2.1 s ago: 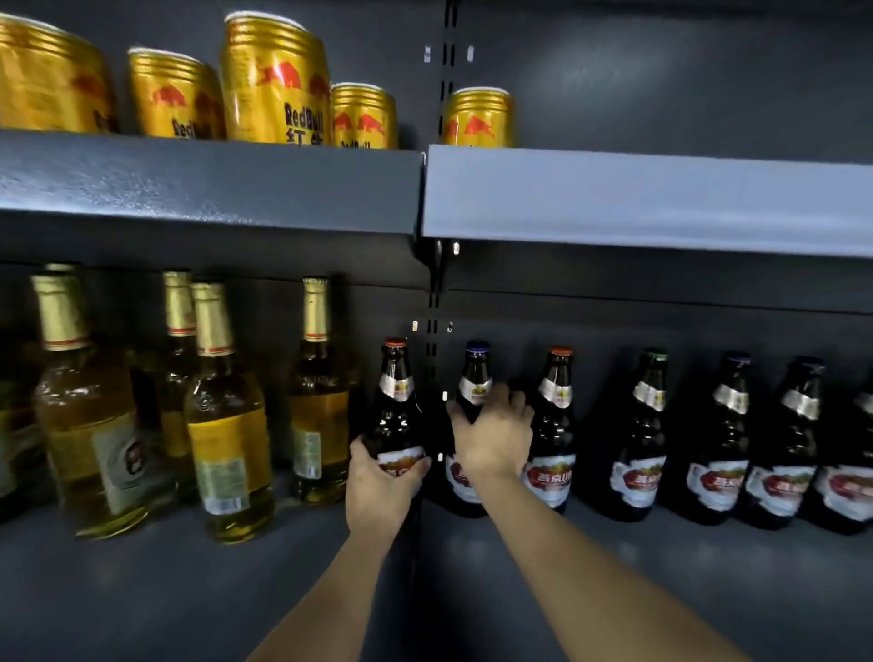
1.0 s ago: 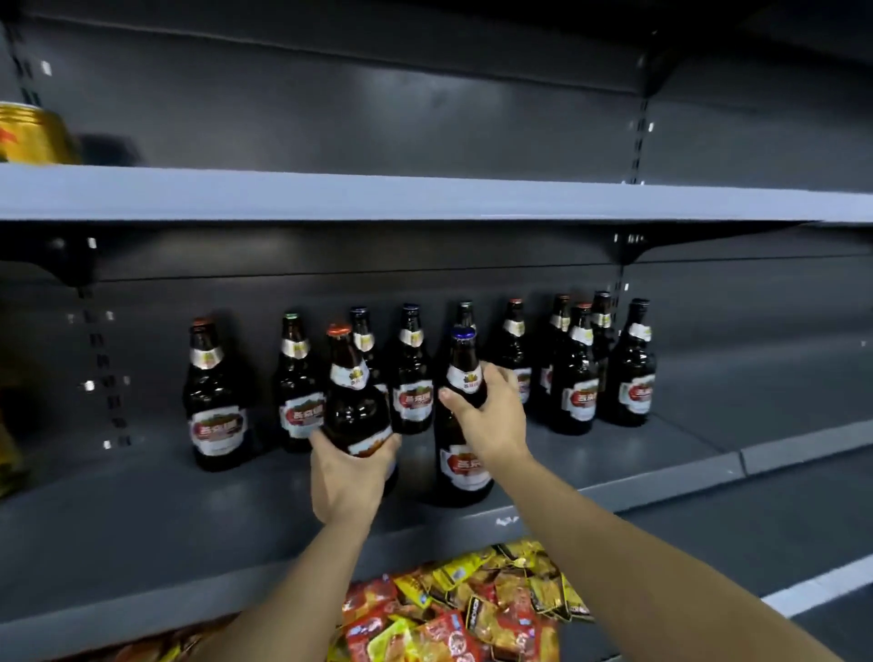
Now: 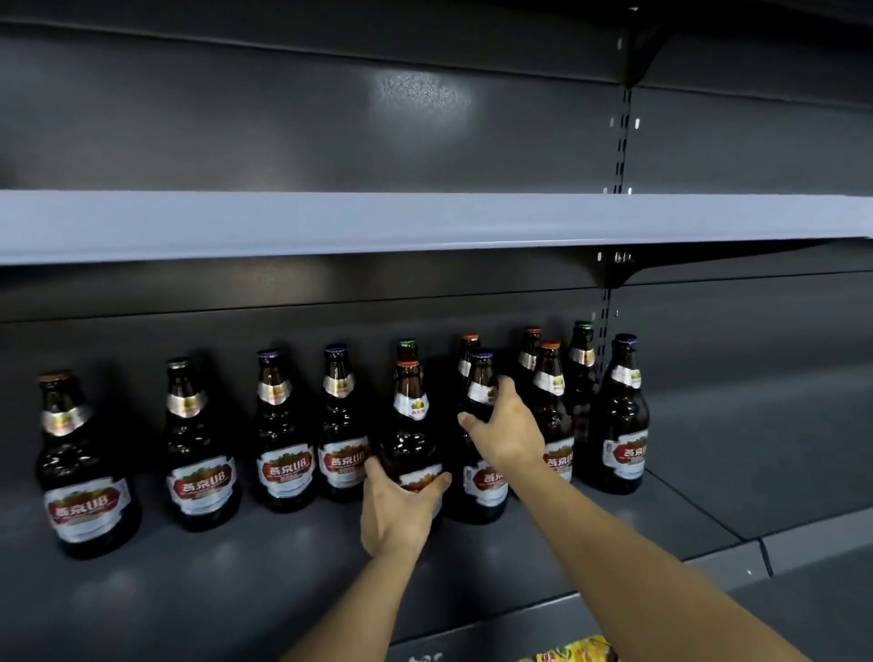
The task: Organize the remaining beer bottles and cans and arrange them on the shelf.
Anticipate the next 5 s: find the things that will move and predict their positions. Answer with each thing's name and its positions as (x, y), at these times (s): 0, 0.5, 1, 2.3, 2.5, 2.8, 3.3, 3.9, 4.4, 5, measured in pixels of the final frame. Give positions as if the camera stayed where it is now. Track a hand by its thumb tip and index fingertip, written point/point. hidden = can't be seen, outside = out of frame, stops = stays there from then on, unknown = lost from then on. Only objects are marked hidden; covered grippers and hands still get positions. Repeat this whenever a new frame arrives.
dark beer bottle with orange cap: (79, 468) (79, 468) (79, 468) (174, 468) (223, 475) (251, 471) (269, 464) (266, 476) stops
dark beer bottle with green cap: (198, 448) (198, 448) (198, 448) (289, 470) (323, 468) (333, 464) (343, 459) (338, 466) stops
left hand: (448, 470)/(390, 458) (460, 497)/(396, 447) (182, 492)/(119, 494) (222, 507)/(168, 494) (265, 518)/(214, 498) (292, 512)/(240, 498) (309, 515)/(258, 490) (75, 546)/(28, 538) outside outside
right hand: (462, 412)/(496, 383) (469, 447)/(499, 396) (242, 494)/(237, 472) (243, 474)/(318, 434) (282, 468)/(348, 437) (303, 463)/(363, 418) (317, 465)/(378, 418) (167, 584)/(175, 554) outside outside

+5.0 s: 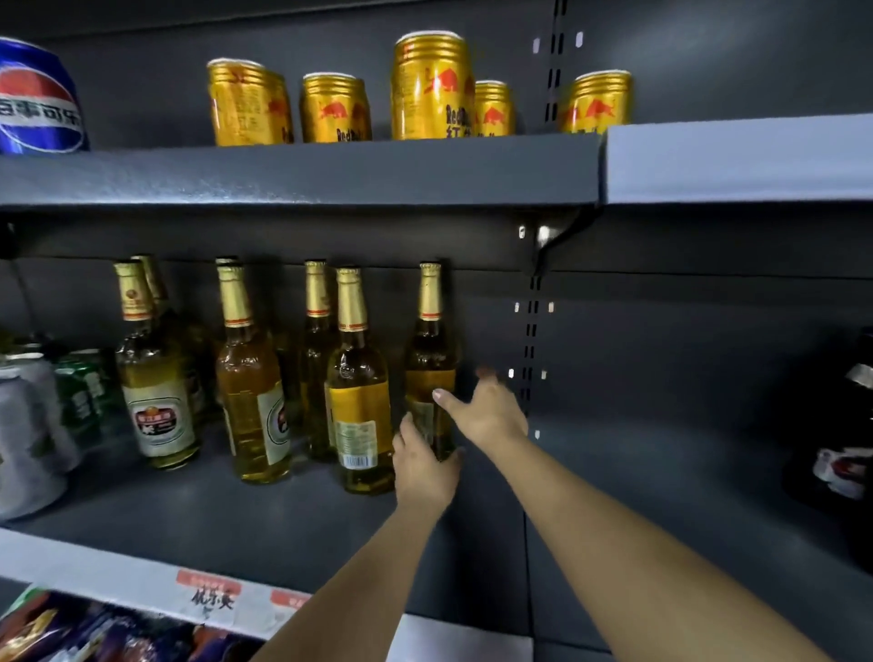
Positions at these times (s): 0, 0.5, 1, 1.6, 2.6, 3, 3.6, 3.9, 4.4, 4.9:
clear beer bottle with gold foil neck: (430, 371) (431, 373) (497, 392) (663, 406) (665, 394) (673, 388) (688, 388) stops
left hand: (461, 449)/(406, 410) (441, 442)/(399, 419) (511, 461)/(482, 411) (700, 469)/(628, 424) (676, 493)/(643, 446) (686, 478)/(636, 438) (697, 468)/(645, 431) (687, 482)/(619, 429) (535, 454)/(496, 429) (364, 432)/(301, 400)
right hand: (435, 386)/(476, 375) (397, 368)/(458, 347) (465, 390)/(510, 361) (634, 412)/(660, 382) (660, 432)/(670, 406) (655, 440)/(680, 408) (669, 432)/(695, 396) (682, 458)/(718, 412) (609, 434)/(631, 405) (352, 395)/(408, 368)

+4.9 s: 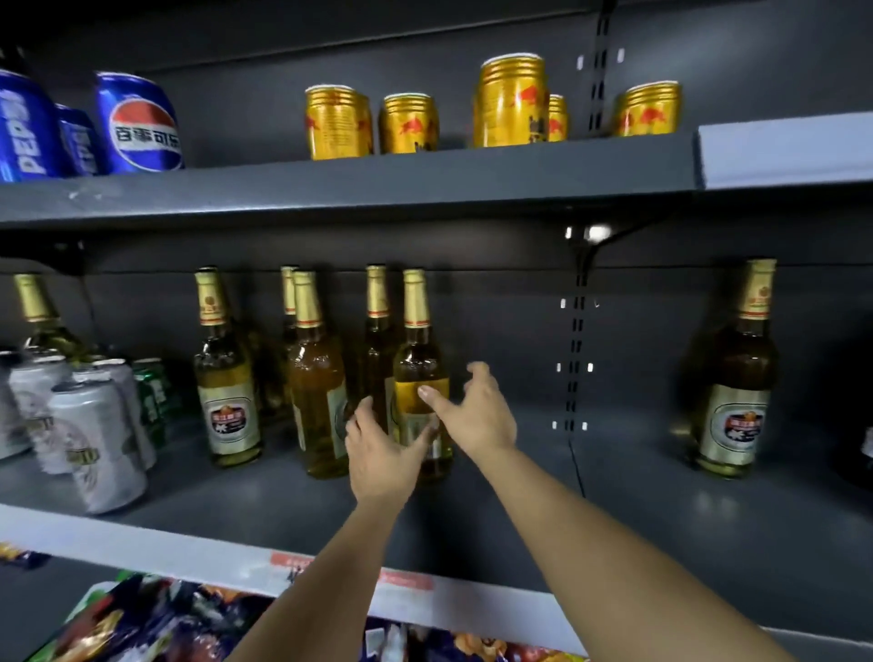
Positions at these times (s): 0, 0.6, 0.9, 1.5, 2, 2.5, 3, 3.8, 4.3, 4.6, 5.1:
clear beer bottle with gold foil neck: (420, 382) (426, 380) (457, 390) (602, 394) (634, 378) (628, 380) (628, 372) stops
left hand: (431, 423)/(369, 395) (439, 450)/(404, 414) (470, 479)/(459, 426) (648, 474)/(585, 437) (666, 452)/(593, 427) (659, 460)/(602, 442) (646, 457)/(606, 428) (543, 458)/(499, 427) (361, 425)/(289, 410) (350, 425)/(301, 413) (348, 443)/(306, 413)
right hand: (422, 387)/(468, 363) (386, 390)/(449, 362) (426, 393)/(469, 368) (590, 407)/(614, 369) (610, 397)/(637, 369) (614, 414)/(647, 384) (623, 403)/(635, 388) (609, 429)/(624, 401) (399, 415)/(402, 403) (341, 404)/(358, 381) (292, 408)/(339, 380)

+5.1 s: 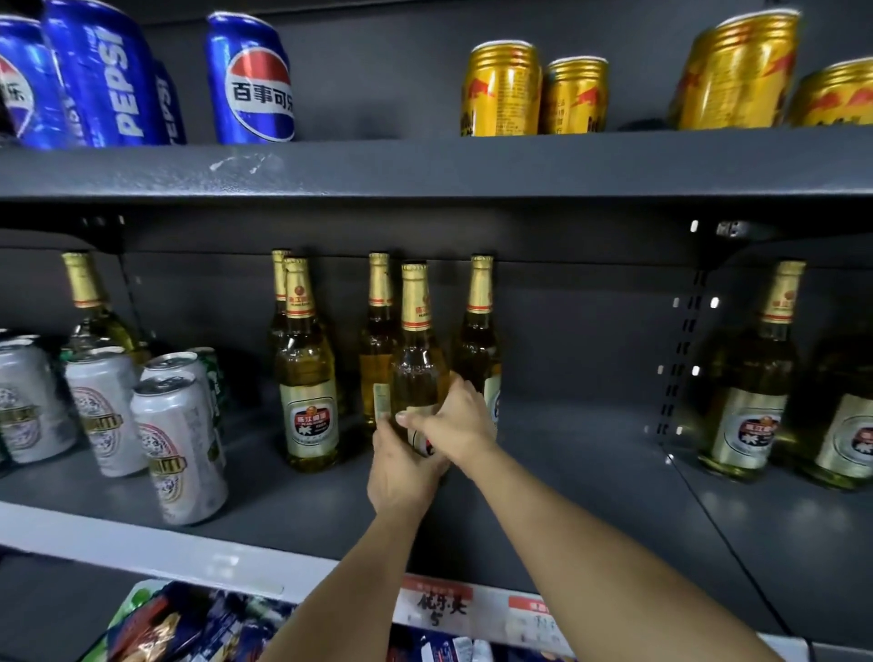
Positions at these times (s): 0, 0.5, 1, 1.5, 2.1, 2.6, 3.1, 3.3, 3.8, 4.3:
clear beer bottle with gold foil neck: (419, 382) (542, 385) (646, 375) stops
clear beer bottle with gold foil neck: (479, 358) (479, 358) (479, 358) (479, 358) (479, 358) (479, 358) (504, 361) (533, 359) (549, 362) (549, 365)
left hand: (452, 450)/(398, 416) (566, 458)/(524, 417) (662, 435)/(615, 403) (651, 432)/(617, 405) (606, 450)/(582, 403) (520, 412)/(442, 395) (529, 412)/(490, 394) (558, 415)/(527, 395) (548, 442)/(534, 411) (550, 436)/(526, 402)
right hand: (394, 412)/(435, 380) (516, 422)/(558, 386) (615, 404)/(662, 376) (611, 404)/(651, 375) (625, 434)/(658, 403) (543, 420)/(545, 403) (495, 444)/(517, 399) (517, 435)/(540, 413) (538, 451)/(560, 428) (549, 454)/(566, 422)

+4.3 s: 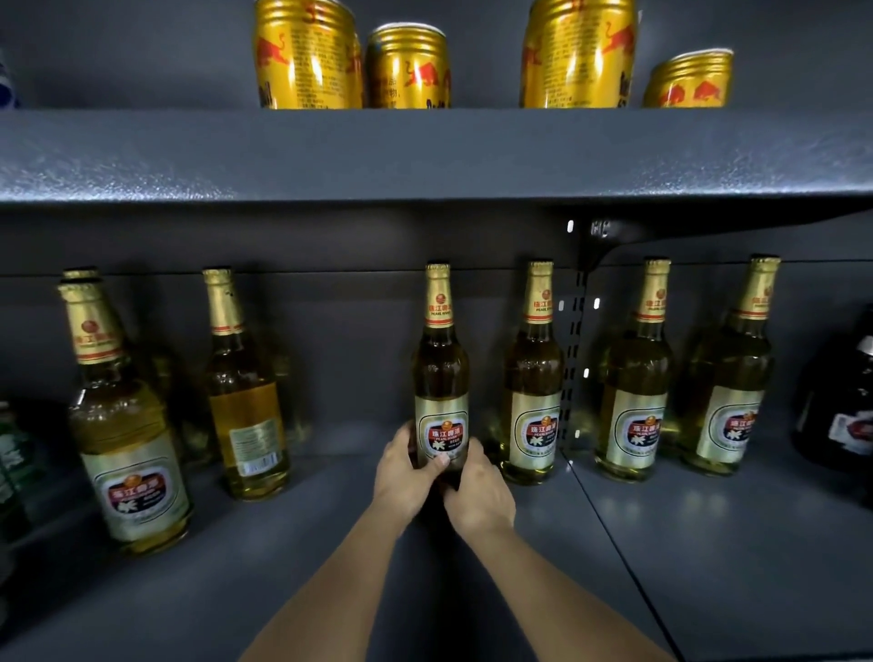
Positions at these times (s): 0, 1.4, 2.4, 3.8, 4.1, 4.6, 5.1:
clear beer bottle with gold foil neck: (124, 431) (159, 429) (223, 440) (336, 385) (337, 381) (336, 390) (336, 390)
clear beer bottle with gold foil neck: (243, 396) (243, 396) (243, 396) (243, 396) (243, 396) (250, 390) (245, 430)
left hand: (448, 461)/(423, 423) (174, 502)/(116, 478) (265, 541)/(230, 485) (340, 488)/(324, 437) (272, 444)/(234, 430) (276, 449)/(235, 430) (258, 527)/(246, 475)
right hand: (447, 482)/(464, 442) (83, 490)/(196, 454) (190, 478)/(238, 442) (335, 450)/(361, 421) (334, 463)/(366, 424) (332, 489)/(322, 477) (273, 438)/(267, 419)

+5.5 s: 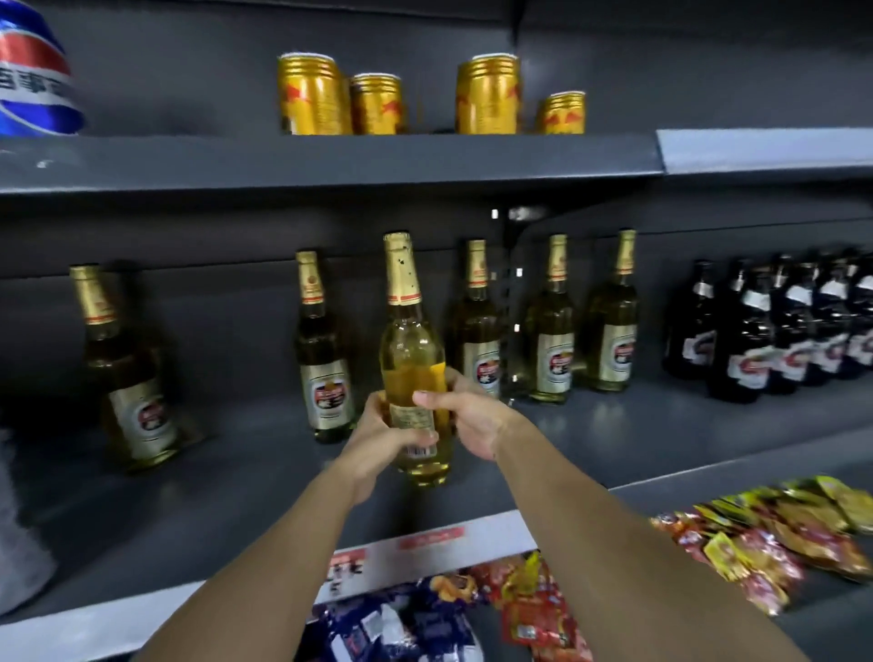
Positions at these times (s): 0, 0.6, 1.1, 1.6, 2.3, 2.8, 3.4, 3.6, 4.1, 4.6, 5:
clear beer bottle with gold foil neck: (412, 369) (640, 347) (667, 345) (649, 347) (626, 343) (621, 353) (621, 353) (621, 353) hidden hidden hidden
left hand: (440, 443)/(413, 399) (648, 407)/(619, 382) (696, 400)/(675, 367) (682, 397)/(655, 369) (659, 400)/(641, 386) (629, 419)/(581, 407) (378, 533)/(328, 524) (287, 550)/(230, 547) (189, 483)/(117, 466) (142, 420)/(75, 421) (96, 407)/(129, 410)
right hand: (409, 400)/(413, 379) (624, 364)/(653, 351) (674, 380)/(685, 345) (662, 385)/(687, 351) (656, 392)/(661, 376) (679, 416)/(683, 398) (488, 468)/(489, 440) (392, 483)/(395, 450) (227, 442)/(240, 416) (131, 409)/(175, 389) (115, 413)/(159, 389)

